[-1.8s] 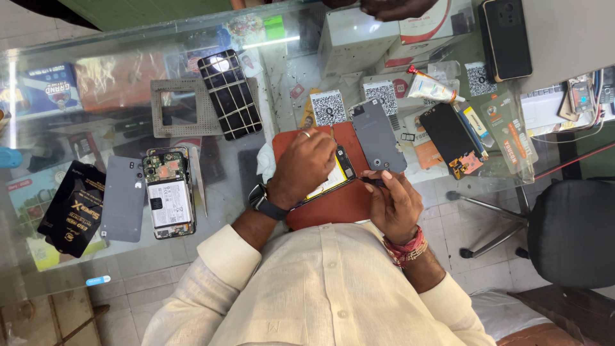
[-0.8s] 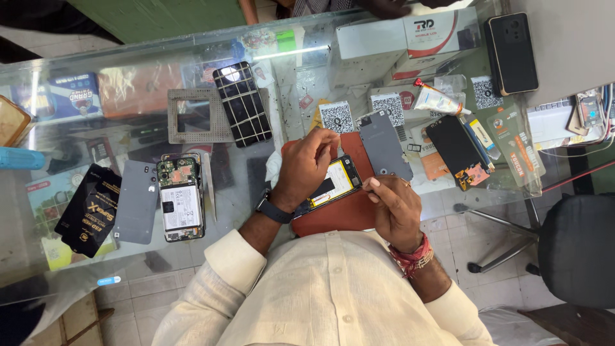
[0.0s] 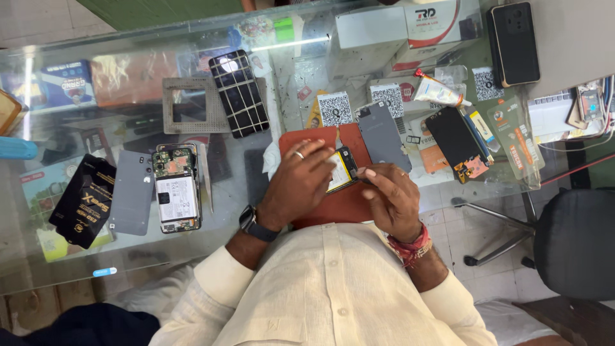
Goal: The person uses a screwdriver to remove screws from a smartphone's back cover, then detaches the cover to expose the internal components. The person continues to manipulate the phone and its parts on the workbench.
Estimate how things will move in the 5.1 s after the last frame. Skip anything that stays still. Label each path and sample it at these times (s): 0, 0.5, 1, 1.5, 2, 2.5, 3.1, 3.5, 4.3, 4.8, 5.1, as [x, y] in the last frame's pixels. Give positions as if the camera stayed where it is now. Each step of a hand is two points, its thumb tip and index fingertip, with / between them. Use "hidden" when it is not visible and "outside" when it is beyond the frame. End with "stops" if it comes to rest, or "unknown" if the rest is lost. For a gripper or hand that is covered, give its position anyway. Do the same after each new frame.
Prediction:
dark precision screwdriver: [375, 180] [377, 181] [379, 181] [385, 182] [408, 185] [423, 185] [365, 225] [362, 220] [362, 222] [409, 207] [441, 193]
left hand: [330, 175]/[334, 163] [348, 202]/[352, 185] [346, 200]/[351, 185] [347, 205]/[349, 190] [360, 194]/[358, 191] [352, 193]/[353, 190] [347, 201]/[346, 196] [345, 201]/[343, 200] [347, 203]/[349, 199] [350, 198]/[354, 198] [352, 193]/[351, 191]
right hand: [366, 187]/[367, 172] [380, 182]/[375, 168] [363, 181]/[370, 167] [387, 183]/[401, 165] [403, 187]/[440, 165] [420, 186]/[464, 168] [356, 202]/[356, 198] [356, 201]/[356, 198] [357, 199]/[362, 199] [404, 196]/[401, 200] [431, 170]/[437, 187]

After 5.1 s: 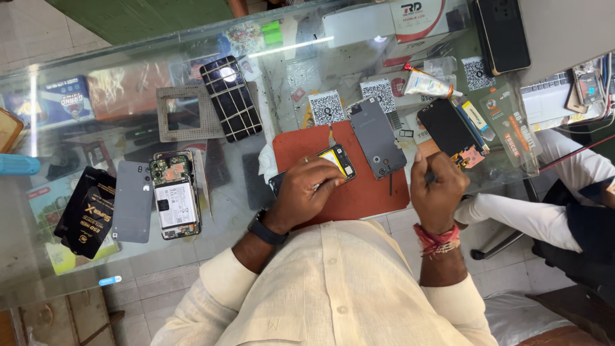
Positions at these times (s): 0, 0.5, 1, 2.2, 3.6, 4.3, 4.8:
dark precision screwdriver: [430, 176] [386, 212] [362, 212] [381, 207] [395, 168] [388, 175] [373, 177]
left hand: [341, 181]/[340, 178] [348, 190]/[347, 186] [339, 194]/[336, 192] [333, 189]/[337, 187] [335, 144]/[333, 144] [330, 144]/[334, 136] [317, 138]/[319, 127]
right hand: [419, 154]/[426, 170] [358, 187]/[364, 184] [347, 193]/[350, 189] [371, 186]/[372, 190] [379, 160]/[389, 161] [375, 169]/[382, 171] [365, 171]/[368, 165]

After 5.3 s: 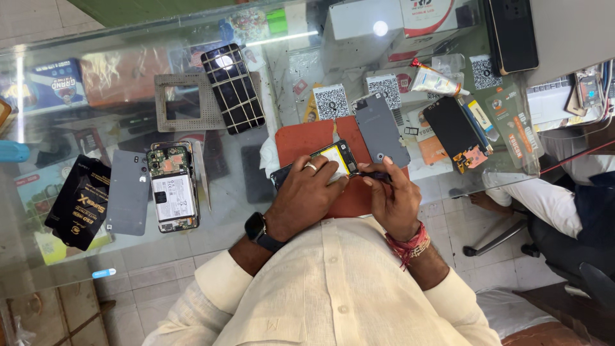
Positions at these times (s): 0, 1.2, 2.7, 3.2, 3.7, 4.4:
opened black smartphone with yellow-edged battery: [314, 168] [324, 184] [326, 188] [324, 178] stops
dark precision screwdriver: [375, 175] [381, 188] [378, 200] [399, 186] [410, 176] [388, 181]
left hand: [337, 189]/[344, 178] [304, 225]/[292, 182] [340, 221]/[335, 211] [363, 194]/[363, 184] [331, 148]/[340, 145] [339, 192]/[342, 193]
right hand: [372, 174]/[386, 155] [373, 191]/[370, 179] [370, 201]/[380, 181] [395, 190]/[423, 168] [402, 178]/[441, 158] [385, 183]/[420, 155]

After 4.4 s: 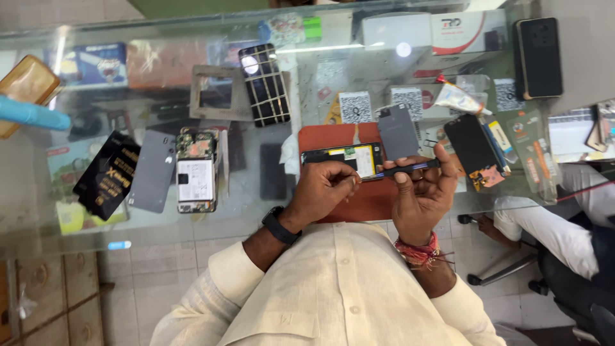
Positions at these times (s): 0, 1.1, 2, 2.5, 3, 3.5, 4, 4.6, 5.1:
opened black smartphone with yellow-edged battery: [342, 163] [336, 175] [344, 164] [344, 150] [340, 154] [343, 151] [340, 156] [331, 168] [331, 168]
dark precision screwdriver: [404, 169] [332, 195] [341, 179] [346, 170] [337, 169] [337, 164] [338, 173] [329, 181] [337, 191]
left hand: [354, 178]/[356, 180] [307, 199]/[304, 195] [317, 195]/[318, 193] [318, 185]/[316, 181] [310, 173]/[307, 169] [316, 176]/[317, 170] [317, 184]/[312, 183] [306, 148]/[303, 145] [349, 137]/[359, 124]
right hand: [401, 172]/[437, 146] [331, 196]/[338, 184] [338, 189]/[328, 178] [332, 180]/[331, 168] [341, 171]/[341, 157] [348, 167]/[336, 153] [336, 176]/[335, 161] [333, 182]/[321, 172] [320, 199]/[315, 190]

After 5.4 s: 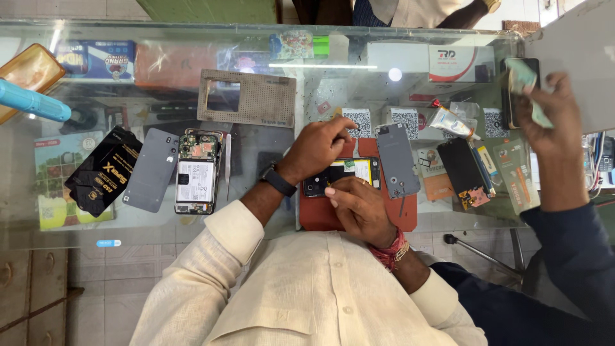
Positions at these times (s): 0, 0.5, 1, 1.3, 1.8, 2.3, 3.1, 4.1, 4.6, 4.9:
opened black smartphone with yellow-edged battery: [341, 178] [341, 178] [329, 167] [331, 168] [334, 169] [342, 171] [336, 165] [339, 167] [332, 162] [334, 164]
dark precision screwdriver: [343, 196] [337, 190] [329, 179] [333, 179] [352, 176] [376, 178] [349, 164] [360, 168] stops
left hand: [344, 137]/[356, 124] [329, 136]/[332, 123] [302, 178]/[297, 174] [309, 188]/[306, 183] [320, 186]/[319, 185] [326, 198]/[324, 194] [323, 190]/[321, 185] [319, 195]/[320, 189] [308, 191]/[319, 183] [308, 191]/[320, 180]
right hand: [334, 197]/[328, 187] [337, 196]/[331, 181] [331, 182]/[325, 164] [336, 181]/[339, 158] [352, 181]/[365, 159] [372, 183]/[393, 160] [348, 166]/[359, 143] [356, 172]/[370, 149] [353, 173]/[367, 147] [353, 174]/[362, 151]

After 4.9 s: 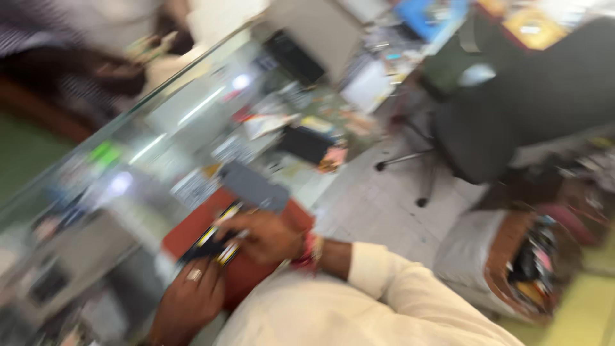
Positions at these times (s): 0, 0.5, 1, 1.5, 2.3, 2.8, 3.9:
opened black smartphone with yellow-edged battery: [215, 240] [203, 248] [198, 246] [213, 253] [208, 247] [197, 249] [197, 250]
dark precision screwdriver: [229, 235] [200, 247] [189, 253] [237, 214] [192, 239] [176, 243] [163, 255]
left hand: [214, 283]/[215, 265] [170, 282]/[160, 281] [156, 287]/[160, 272] [193, 220]/[193, 215] [190, 261]/[182, 257] [177, 261]/[175, 259] [181, 269]/[174, 256]
right hand: [230, 242]/[214, 225] [207, 246]/[186, 230] [194, 251]/[170, 246] [237, 218]/[236, 193] [196, 241]/[174, 228] [182, 242]/[160, 231] [174, 250]/[142, 247]

